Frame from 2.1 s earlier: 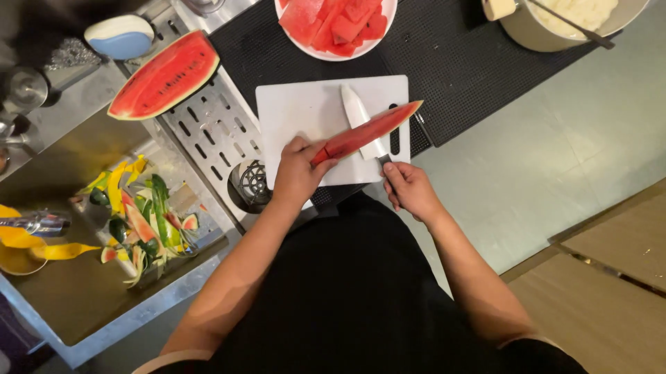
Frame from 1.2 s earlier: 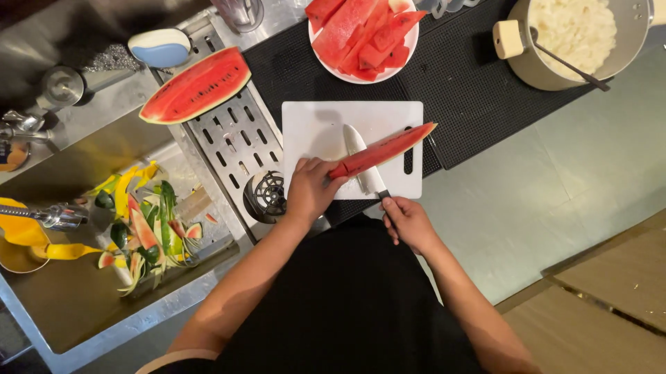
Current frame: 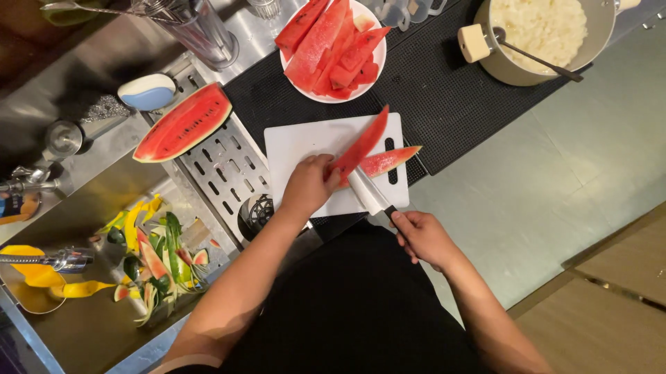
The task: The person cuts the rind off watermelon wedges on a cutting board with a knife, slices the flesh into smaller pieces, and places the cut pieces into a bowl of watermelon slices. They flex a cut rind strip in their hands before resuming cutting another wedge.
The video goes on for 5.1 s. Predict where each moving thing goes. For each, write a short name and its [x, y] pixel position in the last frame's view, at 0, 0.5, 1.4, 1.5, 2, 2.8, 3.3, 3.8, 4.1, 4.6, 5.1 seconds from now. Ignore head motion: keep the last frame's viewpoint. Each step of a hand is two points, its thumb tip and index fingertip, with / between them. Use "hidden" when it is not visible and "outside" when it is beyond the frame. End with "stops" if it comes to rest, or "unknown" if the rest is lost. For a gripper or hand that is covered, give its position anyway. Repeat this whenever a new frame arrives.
kitchen knife with black handle: [375, 197] [446, 184] [461, 157] [461, 158] [453, 147] [399, 155] [396, 156] [387, 151] [386, 161] [391, 171] [392, 187]
long watermelon rind strip: [385, 162] [385, 162] [385, 162] [385, 162] [372, 155] [310, 162] [305, 162] [306, 163] [307, 161] [338, 159] [326, 173]
thick red watermelon slice: [360, 146] [353, 128] [343, 18] [343, 19] [337, 36] [337, 36] [337, 36] [337, 36] [337, 36] [337, 36] hidden
left hand: [337, 170]/[332, 157] [346, 163]/[331, 142] [342, 53]/[318, 29] [339, 58]/[318, 38] [336, 181]/[335, 150] [354, 165]/[353, 141] [356, 166]/[355, 143] [356, 166]/[356, 145] [356, 167]/[356, 144] [348, 171]/[355, 152] [351, 182]/[357, 168]
right hand: [395, 214]/[391, 230] [473, 211]/[462, 225] [487, 186]/[475, 202] [487, 189]/[477, 203] [471, 179]/[458, 179] [413, 181]/[410, 185] [409, 181]/[405, 185] [401, 172]/[396, 180] [400, 182]/[394, 189] [402, 198]/[401, 203] [394, 223]/[384, 225]

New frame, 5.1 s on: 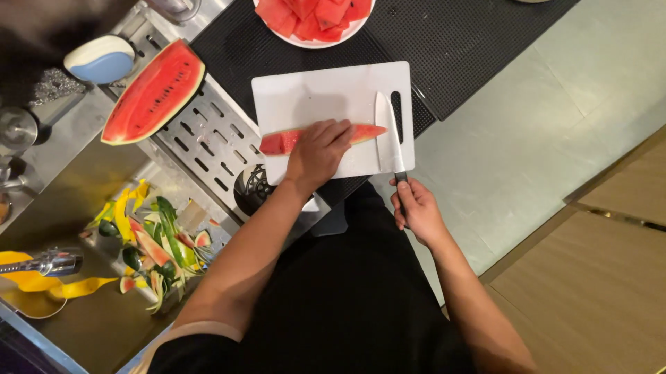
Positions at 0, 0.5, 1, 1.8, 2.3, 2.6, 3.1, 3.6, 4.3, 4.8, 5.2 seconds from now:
kitchen knife with black handle: [392, 145] [385, 141] [382, 151] [369, 147] [369, 145] [366, 147] [358, 151] [374, 151] [377, 145] [373, 145] [370, 146]
long watermelon rind strip: [317, 137] [316, 137] [319, 137] [321, 137] [329, 133] [331, 133] stops
left hand: [348, 146]/[352, 129] [345, 142]/[351, 127] [346, 144]/[352, 130] [345, 144]/[352, 128] [324, 147]/[333, 124] stops
right hand: [400, 184]/[389, 187] [395, 180]/[385, 186] [393, 183]/[383, 190] [382, 181]/[373, 190] [378, 179]/[371, 187] [376, 182]/[369, 191] [372, 185]/[365, 193] [386, 186]/[378, 194] [388, 180]/[381, 188] [383, 179]/[376, 190] [382, 178]/[375, 189]

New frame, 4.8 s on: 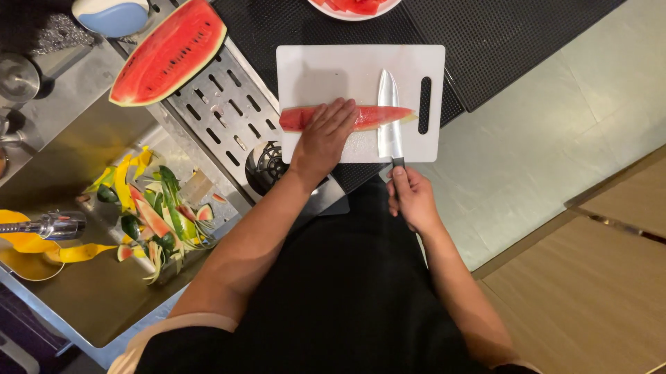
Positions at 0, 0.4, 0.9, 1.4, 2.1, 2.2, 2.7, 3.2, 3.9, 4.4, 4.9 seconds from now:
kitchen knife with black handle: [391, 133] [389, 134] [382, 136] [378, 137] [382, 136] [381, 134] [372, 137] [365, 138] [362, 136] [361, 135] [366, 139]
long watermelon rind strip: [354, 118] [355, 117] [356, 119] [355, 121] [357, 123] [357, 123] [355, 119] [355, 121] [358, 127] [362, 128] [374, 129]
thin red watermelon slice: hidden hidden hidden hidden [364, 117] [363, 115] [362, 116] [362, 118] [365, 124] [370, 123] [381, 126]
left hand: [345, 130]/[356, 111] [343, 130]/[355, 111] [346, 133]/[357, 112] [347, 133]/[355, 110] [344, 133]/[355, 114] [345, 133]/[355, 113] [344, 132]/[355, 113] [329, 137]/[353, 113] [316, 140]/[320, 114] [315, 148]/[312, 113] [325, 145]/[325, 122]
right hand: [398, 169]/[389, 180] [398, 168]/[389, 179] [392, 170]/[382, 181] [387, 175]/[378, 183] [390, 169]/[383, 179] [391, 167]/[383, 178] [381, 173]/[375, 185] [378, 172]/[370, 184] [377, 167]/[369, 178] stops

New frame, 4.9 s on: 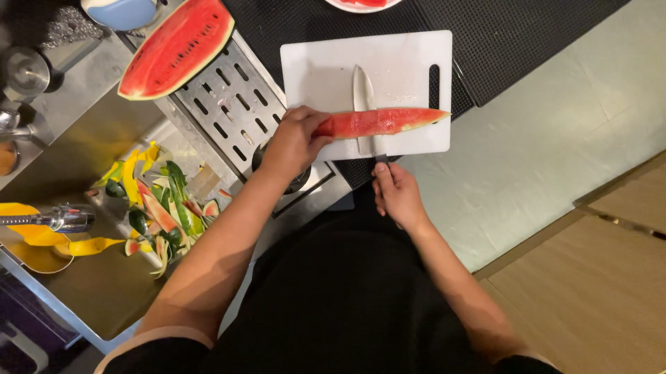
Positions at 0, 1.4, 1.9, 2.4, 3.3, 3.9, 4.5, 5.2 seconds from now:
kitchen knife with black handle: [369, 135] [390, 172] [349, 149] [353, 136] [482, 82] [487, 62] [490, 58] [485, 68]
long watermelon rind strip: [377, 123] [359, 92] [356, 87] [362, 82] [363, 74] stops
thin red watermelon slice: [384, 121] [366, 86] [363, 80] [370, 76] [391, 46] [389, 43] outside outside
left hand: [328, 140]/[328, 117] [325, 127]/[314, 108] [324, 130]/[313, 111] [324, 130]/[316, 110] [381, 83]/[371, 58] [383, 73]/[389, 58] outside outside
right hand: [379, 163]/[372, 175] [409, 205]/[401, 213] [367, 186]/[374, 167] [374, 172]/[381, 152] [499, 129]/[507, 111] [505, 106]/[509, 92] [505, 104]/[509, 92] [504, 111]/[506, 102]

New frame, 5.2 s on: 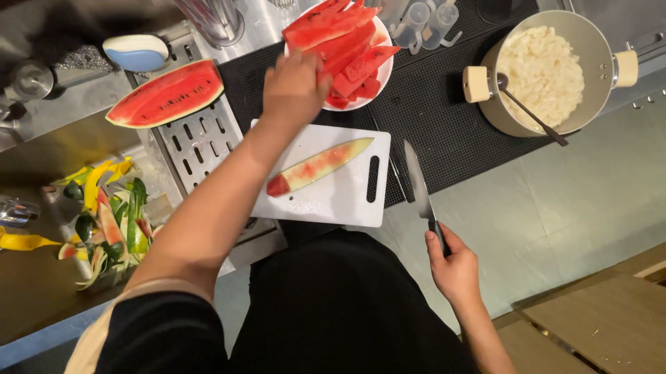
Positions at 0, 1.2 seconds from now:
thin red watermelon slice: [329, 27] [329, 47]
left hand: [327, 82]/[316, 62] [318, 103]/[311, 97]

